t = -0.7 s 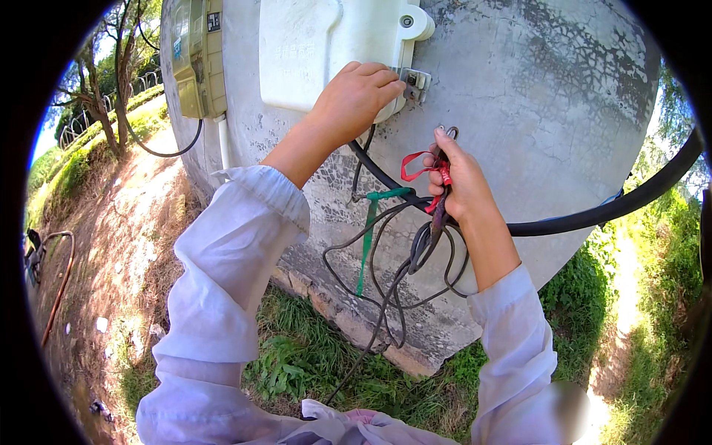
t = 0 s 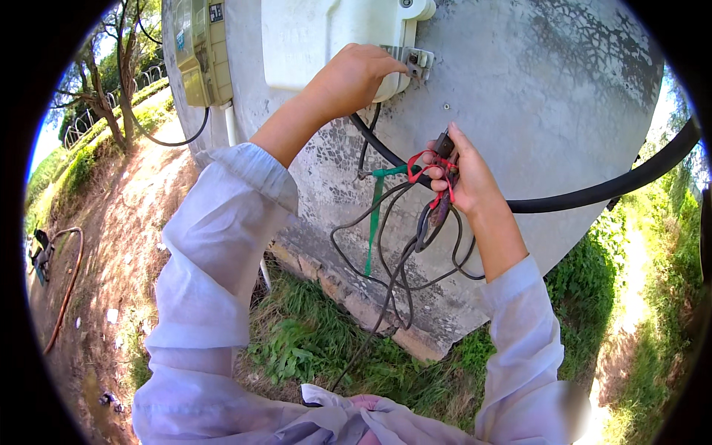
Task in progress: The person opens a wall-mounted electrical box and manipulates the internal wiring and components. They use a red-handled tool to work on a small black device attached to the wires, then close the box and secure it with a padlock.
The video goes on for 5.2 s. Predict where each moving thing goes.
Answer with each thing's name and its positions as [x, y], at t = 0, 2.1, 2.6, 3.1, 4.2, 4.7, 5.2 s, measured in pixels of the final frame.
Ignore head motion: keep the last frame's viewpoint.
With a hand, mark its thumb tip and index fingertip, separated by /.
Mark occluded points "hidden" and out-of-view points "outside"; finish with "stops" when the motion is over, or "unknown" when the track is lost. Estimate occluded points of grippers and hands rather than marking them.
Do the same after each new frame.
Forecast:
white electrical box door: [328, 31] [216, 95] hidden hidden [293, 38] [332, 38] [332, 38]
padlock with keys on a red lanyard: [443, 165] [388, 88] [393, 84] [399, 80] [448, 189] [406, 146] [406, 138]
black-handled screwdriver: hidden hidden hidden hidden [415, 143] [384, 111] [386, 95]
left hand: [382, 72]/[401, 68] [211, 107]/[201, 89] unknown
right hand: [452, 123]/[436, 148] [372, 72]/[376, 72] unknown

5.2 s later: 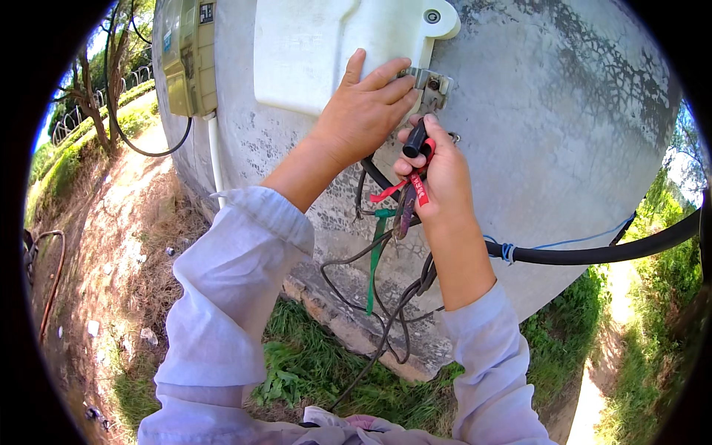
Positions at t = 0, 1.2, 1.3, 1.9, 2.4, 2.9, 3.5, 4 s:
white electrical box door: [336, 49] [327, 39] [328, 37] [318, 36] [315, 35] stops
padlock with keys on a red lanyard: [417, 176] [420, 272] [418, 276] [427, 288] [418, 284] [431, 248] [421, 134] [406, 120]
black-handled screwdriver: [416, 137] [418, 91] stops
left hand: [396, 114]/[410, 93] [419, 109]/[431, 62] [405, 112]/[422, 66] [391, 117]/[418, 74] [392, 122]/[417, 73] [404, 119]/[423, 73] [413, 92]/[408, 80] [413, 88]/[412, 78]
right hand: [433, 114]/[416, 120] [435, 244]/[423, 249] [433, 249]/[423, 253] [442, 267]/[433, 268] [432, 260]/[422, 263] [450, 225]/[438, 224] [454, 127]/[442, 122] [438, 110]/[427, 108]

